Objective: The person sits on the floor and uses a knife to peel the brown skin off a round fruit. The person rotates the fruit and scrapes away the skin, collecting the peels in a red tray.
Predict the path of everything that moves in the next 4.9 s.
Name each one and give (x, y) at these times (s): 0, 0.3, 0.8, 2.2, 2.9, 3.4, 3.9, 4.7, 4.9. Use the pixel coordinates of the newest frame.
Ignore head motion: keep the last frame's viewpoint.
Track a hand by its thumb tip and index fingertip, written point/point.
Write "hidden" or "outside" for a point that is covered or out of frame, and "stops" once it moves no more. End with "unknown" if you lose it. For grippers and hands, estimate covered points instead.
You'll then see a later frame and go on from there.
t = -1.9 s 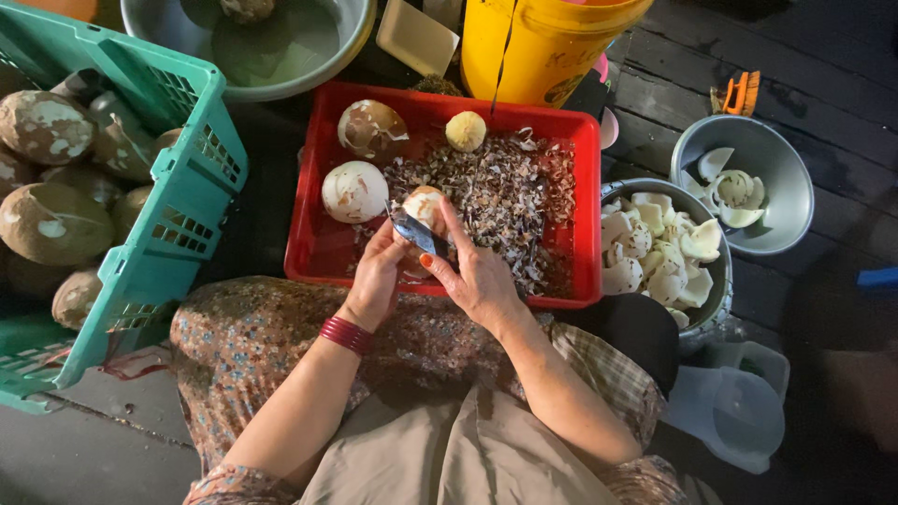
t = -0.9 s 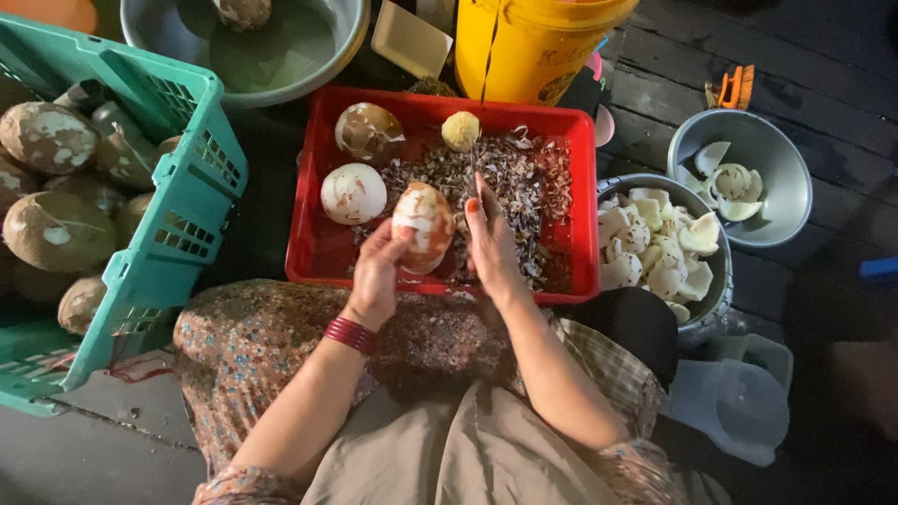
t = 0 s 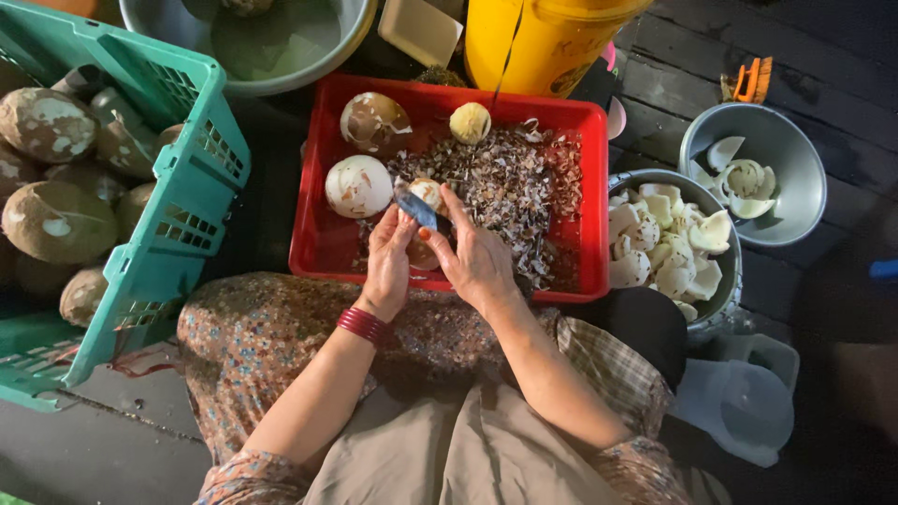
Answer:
partly peeled coconut piece: (425, 219) (439, 230) (429, 233) (435, 232) (439, 228) (423, 240) (426, 238) (435, 231) (425, 230)
broad knife with wooden handle: (424, 215) (491, 203) (431, 227) (552, 205) stops
small narrow paring knife: hidden hidden hidden hidden (480, 196) (424, 209) (439, 194) (463, 171) (449, 184)
left hand: (409, 214)/(420, 205) (415, 225)/(429, 215) (399, 211)/(422, 207) (430, 223)/(434, 227) (451, 249)/(439, 223) (458, 259)/(453, 227) (453, 258)/(439, 244) (449, 254)/(441, 229) (439, 247)/(430, 214)
right hand: (425, 233)/(450, 187) (487, 186)/(487, 171) (432, 246)/(455, 186) (473, 247)/(485, 225) (488, 221)/(484, 207) (452, 219)/(447, 221) (450, 204)/(446, 202) (464, 200)/(453, 190) (464, 207)/(451, 200)

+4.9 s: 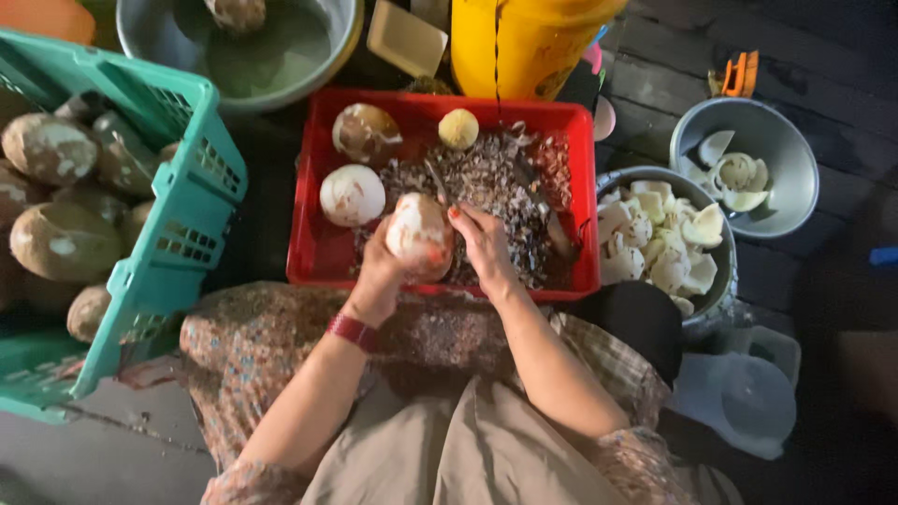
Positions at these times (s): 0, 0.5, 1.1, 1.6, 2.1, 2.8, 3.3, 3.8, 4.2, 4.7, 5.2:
partly peeled coconut piece: (420, 236) (420, 232) (436, 247) (435, 243) (423, 237) (431, 244) stops
left hand: (433, 251)/(424, 220) (434, 260)/(439, 239) (442, 281)/(446, 257) (449, 283)/(448, 253) (441, 259)/(441, 240) (443, 267)/(445, 247) (446, 265)/(435, 227) (442, 266)/(437, 225) (432, 253)/(433, 233) (446, 263)/(448, 232) (453, 256)/(445, 227)
right hand: (458, 211)/(445, 205) (442, 216)/(432, 211) (448, 201)/(436, 212) (464, 207)/(448, 199) (436, 215)/(432, 212) (437, 213)/(429, 211) (456, 203)/(442, 198) (465, 195)/(452, 191) (444, 200)/(434, 203) (443, 210)/(438, 213) (445, 221)/(439, 219)

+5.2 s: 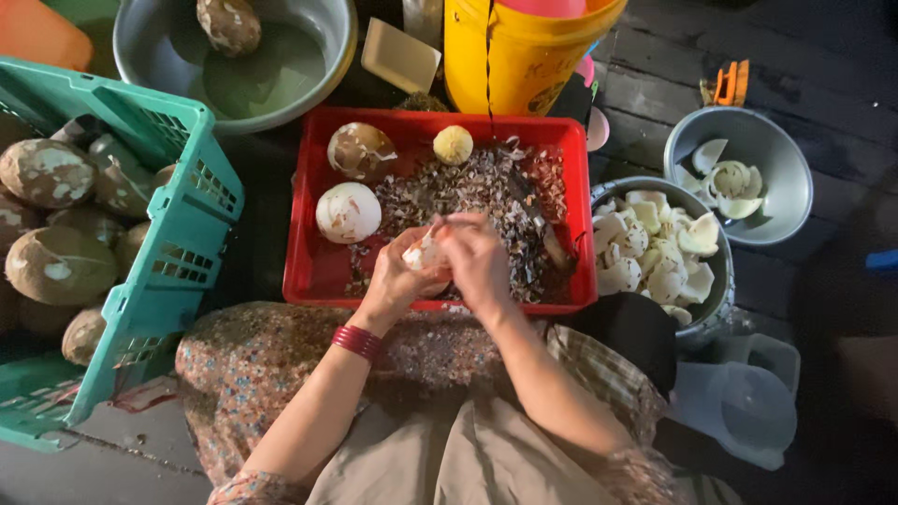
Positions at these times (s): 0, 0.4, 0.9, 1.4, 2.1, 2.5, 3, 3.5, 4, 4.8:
left hand: (449, 270)/(441, 241) (443, 276)/(446, 252) (450, 282)/(450, 253) (440, 283)/(443, 256) (444, 286)/(439, 263) (447, 294)/(439, 279) (449, 288)/(446, 268) (429, 270)/(444, 264) (445, 292)/(441, 278) (444, 290)/(441, 277)
right hand: (441, 235)/(436, 233) (438, 228)/(438, 231) (435, 221)/(436, 214) (461, 215)/(447, 216) (442, 217)/(429, 219) (443, 224)/(433, 230) (440, 224)/(435, 223) (436, 242)/(437, 236) (442, 232)/(443, 238) (440, 224)/(432, 226)

